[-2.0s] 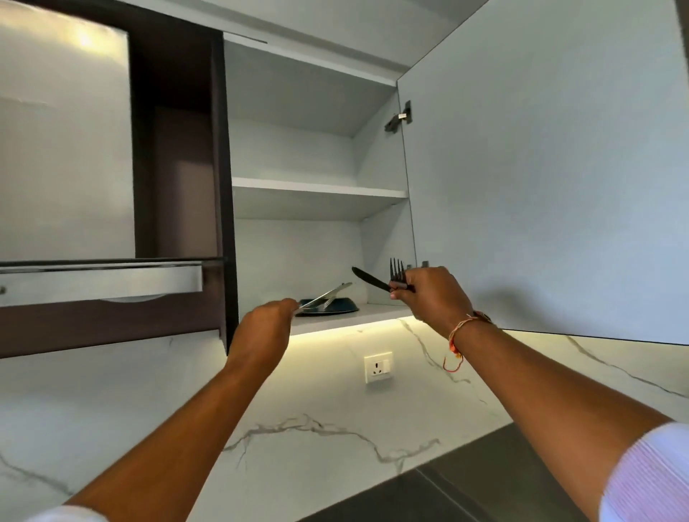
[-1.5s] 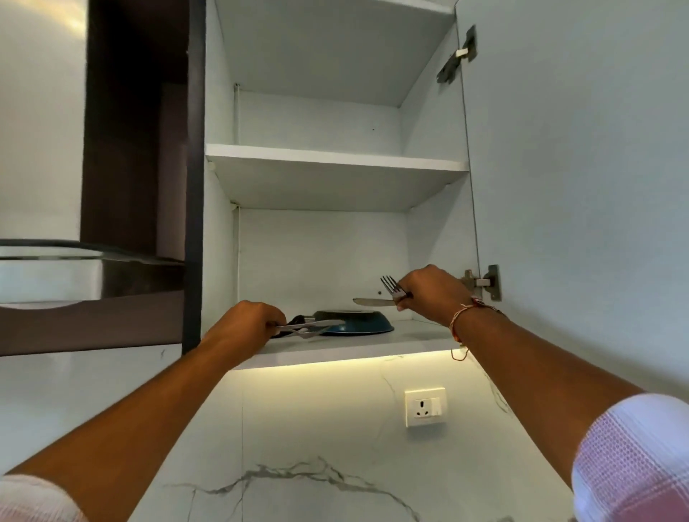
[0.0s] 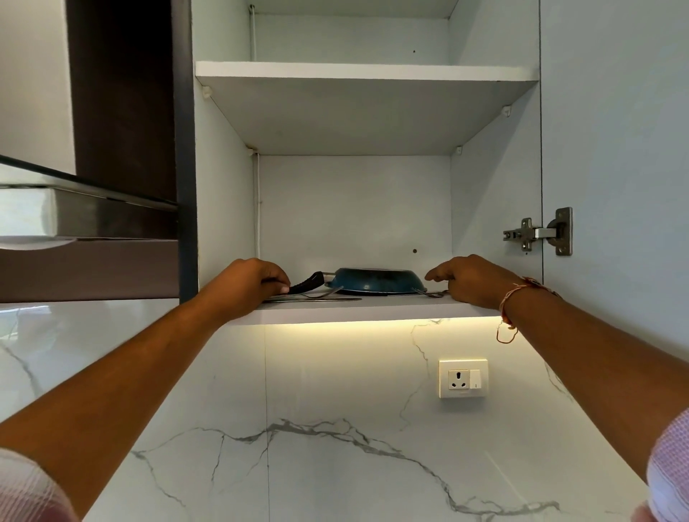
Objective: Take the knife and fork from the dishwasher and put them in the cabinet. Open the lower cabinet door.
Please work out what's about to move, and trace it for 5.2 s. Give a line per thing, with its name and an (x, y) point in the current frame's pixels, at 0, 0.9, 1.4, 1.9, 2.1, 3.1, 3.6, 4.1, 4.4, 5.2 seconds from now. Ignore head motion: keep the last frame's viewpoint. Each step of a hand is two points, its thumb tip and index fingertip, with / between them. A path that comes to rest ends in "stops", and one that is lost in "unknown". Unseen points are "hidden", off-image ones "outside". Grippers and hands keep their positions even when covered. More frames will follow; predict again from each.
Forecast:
upper cabinet door, brown with white inside: (621, 151) (621, 151) (621, 151) outside outside (386, 31) (358, 84) (340, 120) (315, 122) (315, 122)
left hand: (285, 287)/(290, 284) (345, 316)/(334, 252) (668, 521)/(559, 266) unknown
right hand: (452, 287)/(431, 273) (614, 257)/(678, 180) unknown

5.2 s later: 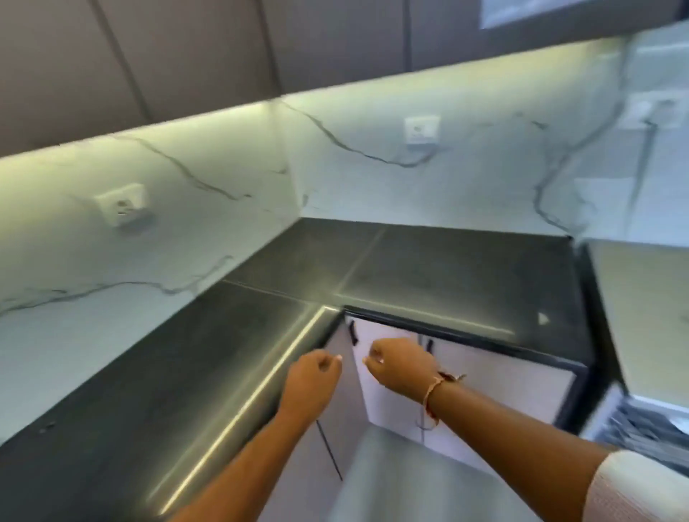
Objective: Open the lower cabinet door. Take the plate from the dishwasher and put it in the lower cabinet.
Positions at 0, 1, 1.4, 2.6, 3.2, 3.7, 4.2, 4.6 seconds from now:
lower cabinet door with black handle: (490, 404) (488, 378) (479, 380) (560, 469) (582, 484) (586, 488) stops
left hand: (336, 360)/(327, 382) (448, 364)/(433, 358) (442, 357)/(439, 358) (542, 495)/(551, 496) outside outside outside outside
right hand: (368, 356)/(380, 366) (499, 379)/(504, 392) (486, 382)/(493, 390) (556, 473)/(560, 499) (623, 508)/(617, 513) outside outside outside

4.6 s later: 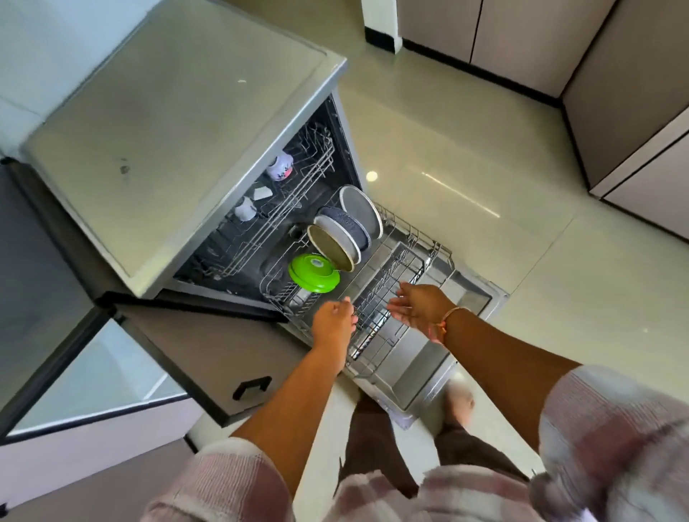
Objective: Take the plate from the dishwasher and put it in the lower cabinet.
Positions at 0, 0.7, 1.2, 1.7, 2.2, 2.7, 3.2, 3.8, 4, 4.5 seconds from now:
tan speckled plate: (329, 248) (329, 245) (329, 243) (345, 272) (369, 394) outside outside (98, 407) (108, 385) (120, 354)
white plate: (340, 237) (340, 237) (341, 236) (366, 274) (417, 391) outside outside (122, 390) (135, 368) (133, 337)
right hand: (399, 286)/(393, 297) (357, 243)/(355, 245) (359, 247)/(356, 246) (399, 291)/(396, 293) (472, 406)/(471, 409) outside (185, 520)/(185, 514) (167, 373)/(180, 363) (173, 357)/(180, 338) (171, 344)/(168, 316)

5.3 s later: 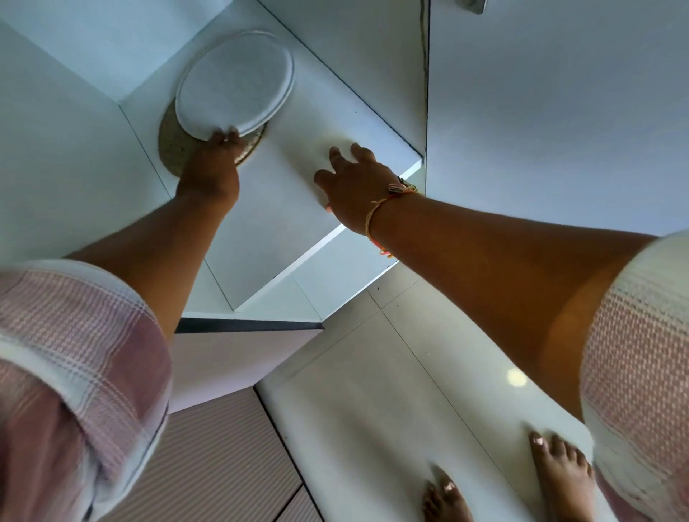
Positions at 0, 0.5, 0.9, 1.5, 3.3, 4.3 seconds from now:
tan speckled plate: (199, 140) (141, 119) stops
white plate: (235, 86) (192, 57) stops
left hand: (224, 156)/(228, 127) (308, 275)/(289, 259) (460, 493)/(410, 436) unknown
right hand: (331, 192)/(320, 168) (332, 245)/(335, 201) (470, 476)/(482, 412) unknown

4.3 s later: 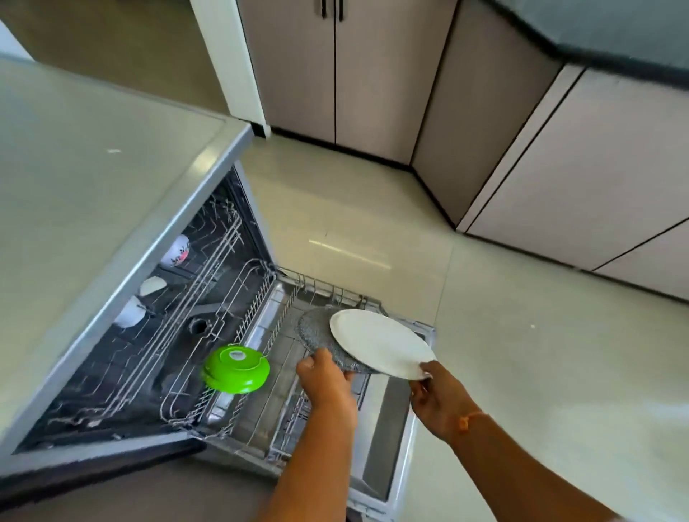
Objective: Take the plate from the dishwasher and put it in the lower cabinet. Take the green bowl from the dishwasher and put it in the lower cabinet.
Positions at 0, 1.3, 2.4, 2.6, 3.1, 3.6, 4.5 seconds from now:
dark blue speckled plate: (328, 337) outside outside outside stops
white plate: (382, 343) outside outside outside outside stops
left hand: (328, 355)/(332, 352) outside outside outside outside outside outside
right hand: (417, 368)/(414, 363) outside outside outside outside outside outside

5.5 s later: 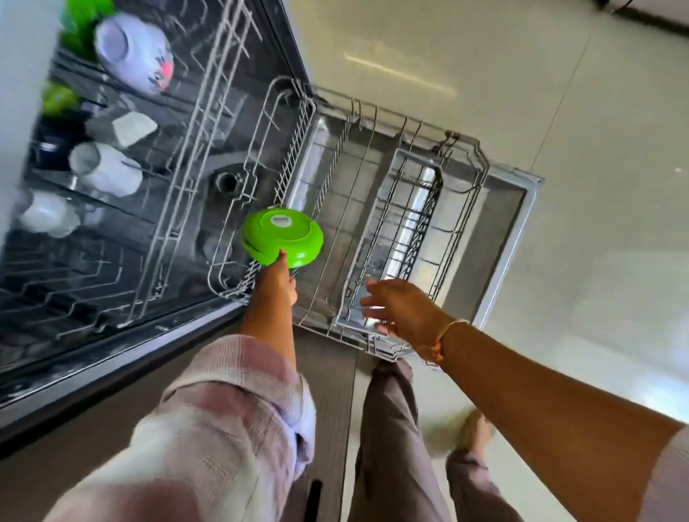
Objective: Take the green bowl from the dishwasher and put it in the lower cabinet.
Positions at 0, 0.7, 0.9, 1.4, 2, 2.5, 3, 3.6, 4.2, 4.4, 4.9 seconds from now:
stack of shallow green bowls: (282, 237) (281, 236) (282, 241) (289, 253) (635, 407) outside outside (207, 446) (200, 383) (200, 377) (192, 374)
left hand: (281, 246)/(285, 262) (285, 240)/(272, 243) (285, 250)/(273, 250) (292, 257)/(278, 257) (580, 392)/(555, 369) outside outside (202, 453)/(202, 440) (190, 391)/(200, 388) (190, 388)/(197, 387) (183, 380)/(188, 385)
right hand: (368, 286)/(365, 293) (363, 271)/(358, 279) (362, 274)/(358, 284) (372, 284)/(368, 290) (606, 321)/(568, 326) outside outside (218, 414)/(230, 395) (193, 366)/(218, 349) (194, 357)/(215, 342) (198, 368)/(208, 333)

